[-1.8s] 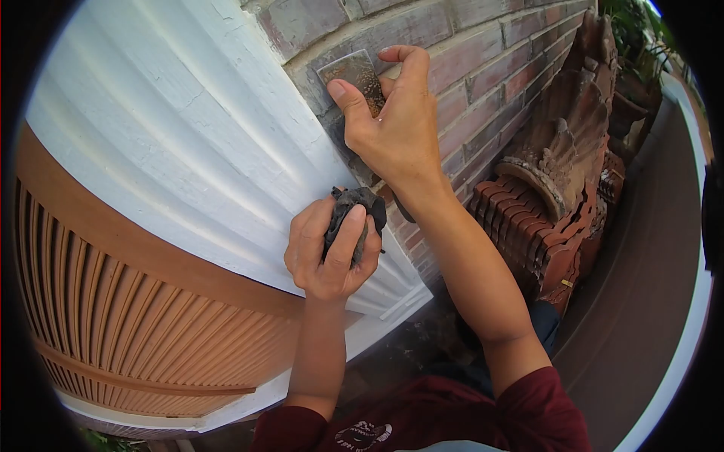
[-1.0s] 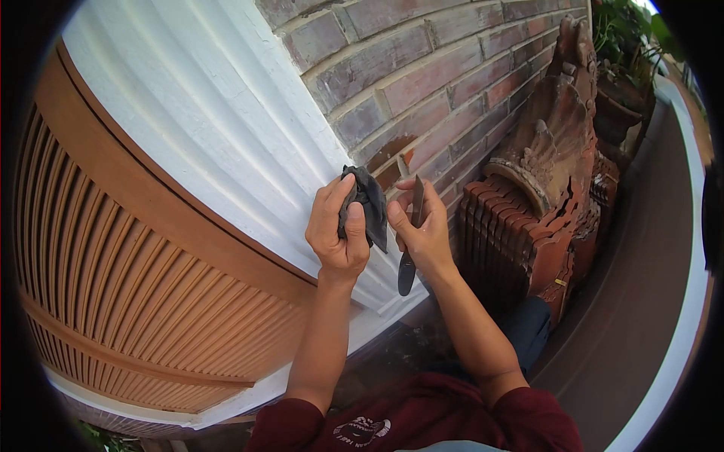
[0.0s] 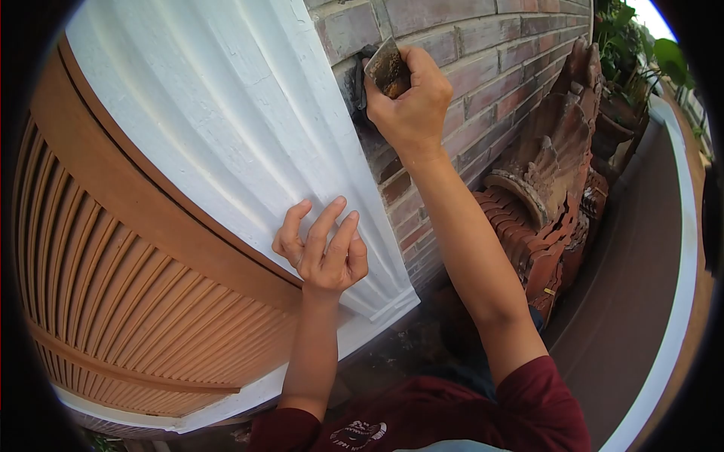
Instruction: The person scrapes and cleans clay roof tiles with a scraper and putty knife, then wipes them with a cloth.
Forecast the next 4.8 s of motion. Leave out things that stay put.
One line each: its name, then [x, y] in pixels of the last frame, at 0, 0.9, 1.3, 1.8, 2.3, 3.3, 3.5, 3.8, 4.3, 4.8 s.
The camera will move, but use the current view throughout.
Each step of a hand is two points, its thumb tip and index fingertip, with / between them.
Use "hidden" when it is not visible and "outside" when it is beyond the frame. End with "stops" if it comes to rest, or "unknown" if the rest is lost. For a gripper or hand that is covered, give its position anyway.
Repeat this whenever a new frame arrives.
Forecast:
dark grey cloth: [360, 85] [429, 99] [407, 112] [396, 181] [411, 167] [347, 94] [399, 200] [433, 281] [438, 285] [414, 290]
putty knife with black and blue handle: [389, 72] [457, 111] [428, 133] [420, 183] [435, 166] [372, 87] [397, 162] [452, 260] [430, 310] [426, 297]
left hand: [347, 229]/[352, 213] [350, 232]/[356, 219] [351, 232]/[357, 217] [350, 232]/[359, 217] [351, 230]/[357, 217] [351, 229]/[357, 217] [354, 227]/[358, 216] [376, 251]/[380, 239] [453, 289]/[443, 261] [420, 291]/[411, 277]
right hand: [363, 72]/[383, 65] [421, 99]/[443, 104] [397, 125]/[424, 124] [400, 171]/[418, 167] [411, 162]/[426, 162] [368, 91]/[386, 81] [394, 164]/[409, 153] [434, 249]/[442, 252] [468, 270]/[438, 270] [430, 298]/[422, 298]

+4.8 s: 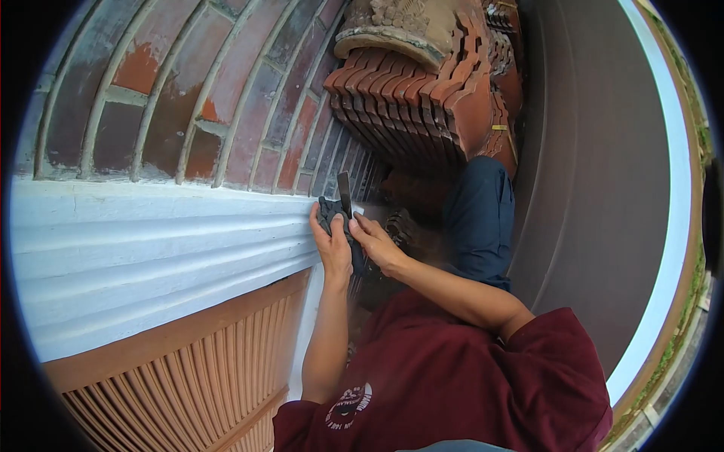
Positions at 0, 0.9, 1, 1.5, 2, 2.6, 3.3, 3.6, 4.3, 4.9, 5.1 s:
dark grey cloth: [333, 218] [357, 102] [367, 89] [368, 80] [367, 77] [367, 71] [370, 71] [352, 90] [327, 35] [322, 47] [326, 30]
putty knife with black and blue handle: [350, 217] [461, 162] [489, 142] [362, 91] [329, 67] [328, 58] [333, 71] [447, 96] [491, 112] [481, 115] [484, 113]
left hand: [338, 216]/[323, 204] [358, 114]/[349, 84] [365, 101]/[361, 72] [374, 91]/[363, 67] [372, 90]/[363, 65] [364, 82]/[353, 59] [372, 87]/[360, 64] [359, 93]/[344, 74] [315, 39]/[317, 31] [306, 49]/[309, 39] [309, 43]/[312, 34]
right hand: [351, 219]/[350, 218] [440, 167]/[452, 175] [463, 145]/[473, 148] [372, 126]/[373, 87] [335, 89]/[340, 63] [334, 79]/[338, 57] [350, 91]/[347, 64] [443, 124]/[451, 97] [484, 134]/[496, 112] [476, 135]/[486, 113] [478, 134]/[490, 113]

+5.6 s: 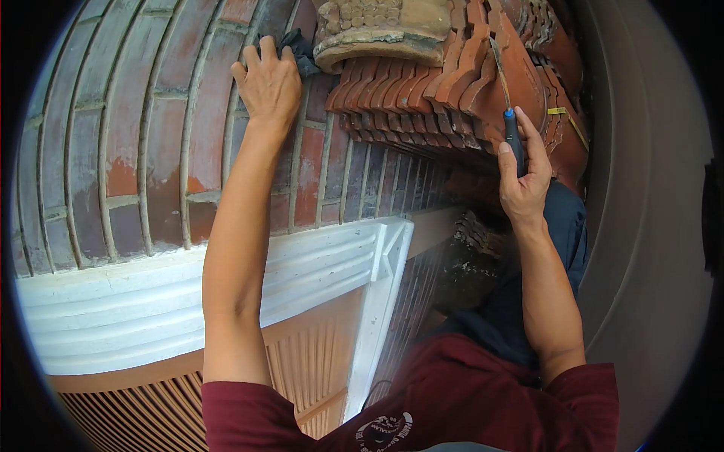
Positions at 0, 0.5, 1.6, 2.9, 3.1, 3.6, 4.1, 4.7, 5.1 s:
dark grey cloth: [297, 52] [299, 61] [305, 102] [292, 142] [292, 142] [294, 142] [295, 142] [296, 143] [297, 72]
putty knife with black and blue handle: [509, 112] [519, 111] [522, 110] [303, 104] [304, 111] [306, 102] [308, 101] [321, 124] [390, 155]
left hand: [284, 66]/[283, 62] [282, 73]/[283, 63] [289, 117]/[290, 93] [279, 175]/[281, 144] stops
right hand: [505, 144]/[516, 109] [515, 142]/[527, 108] [517, 151]/[527, 108] [314, 135]/[311, 105] [315, 135]/[313, 104] [318, 134]/[314, 102] [321, 134]/[316, 103] [336, 157]/[330, 124] [407, 189]/[397, 150]

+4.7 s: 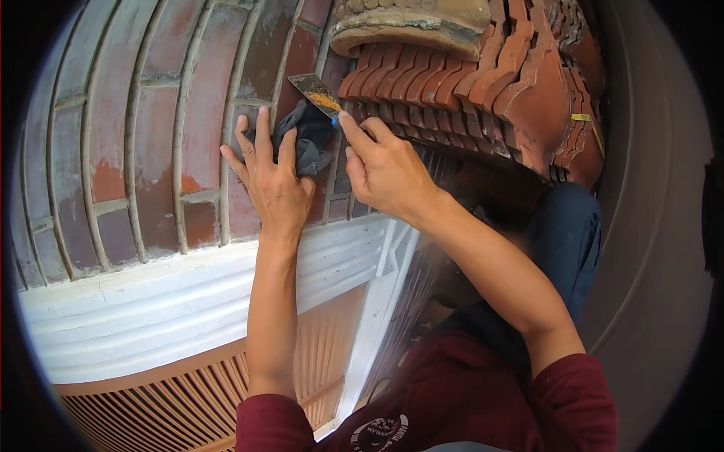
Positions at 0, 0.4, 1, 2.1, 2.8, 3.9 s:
dark grey cloth: [305, 136] [309, 54] [317, 36] [313, 65] [315, 31] [265, 176]
putty knife with black and blue handle: [335, 116] [415, 160] [427, 180] [446, 182] [458, 186] [463, 171]
left hand: [289, 170]/[292, 128] [278, 66]/[281, 37] [294, 53]/[299, 29] [291, 64]/[293, 61] [295, 35]/[295, 36] [247, 205]/[249, 180]
right hand: [352, 155]/[346, 117] [431, 198]/[425, 156] [448, 217]/[442, 178] [463, 219]/[459, 180] [471, 221]/[470, 184] [480, 204]/[474, 166]

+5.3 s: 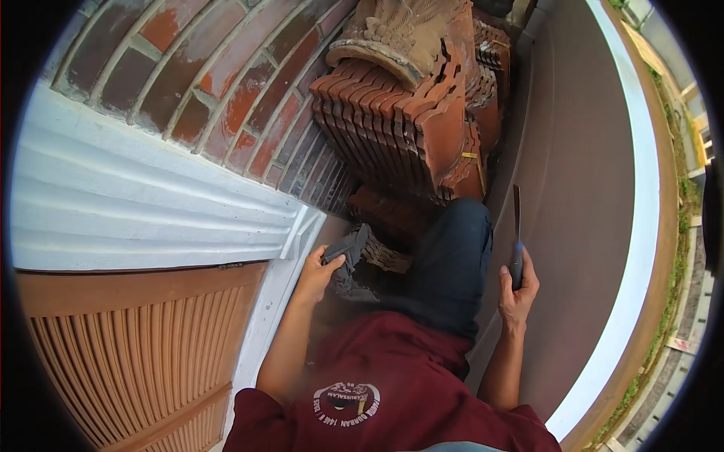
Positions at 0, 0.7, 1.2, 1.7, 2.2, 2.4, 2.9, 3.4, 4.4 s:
dark grey cloth: [348, 255] [333, 287] [337, 300] [344, 282] [406, 187] [421, 124] [461, 91] stops
putty knife with black and blue handle: [518, 244] [639, 291] [639, 287] [639, 288] [638, 285] [634, 281] stops
left hand: [342, 254]/[341, 250] [322, 277]/[328, 275] [327, 292]/[331, 291] [338, 277]/[341, 273] [393, 175]/[394, 171] [425, 114]/[413, 105] [441, 101]/[454, 77] stops
right hand: [505, 267]/[518, 242] [626, 305]/[635, 299] [625, 298]/[635, 293] [624, 301]/[634, 298] [621, 300]/[631, 295] [619, 299]/[632, 292] [615, 300]/[630, 291] [619, 294]/[634, 288] [622, 291]/[635, 286]

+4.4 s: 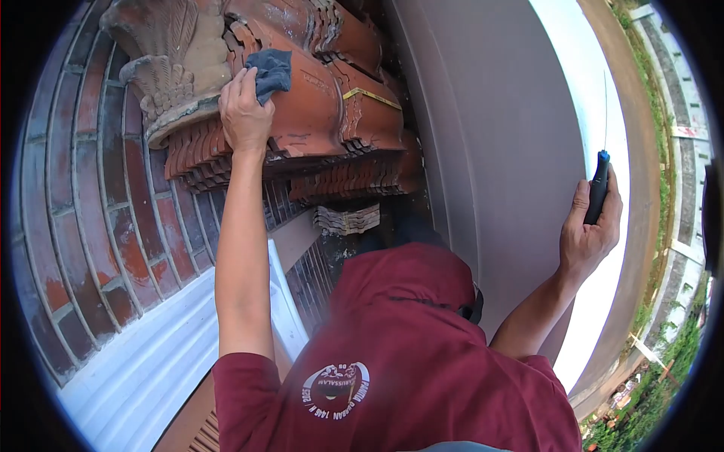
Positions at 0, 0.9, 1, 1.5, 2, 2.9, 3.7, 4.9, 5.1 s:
dark grey cloth: [270, 72] [268, 42] [271, 38] stops
putty knife with black and blue handle: [604, 155] [593, 157] [587, 161] [418, 76] [319, 34] [305, 12] outside outside outside
left hand: [261, 95]/[253, 67] [246, 56]/[254, 27] [249, 47]/[254, 23] [263, 39]/[265, 17] [271, 38]/[268, 21] stops
right hand: [589, 179]/[606, 163] [582, 184]/[602, 165] [577, 189]/[597, 164] [427, 100]/[428, 79] [327, 48]/[328, 37] [310, 22]/[313, 11] [277, 8]/outside outside outside

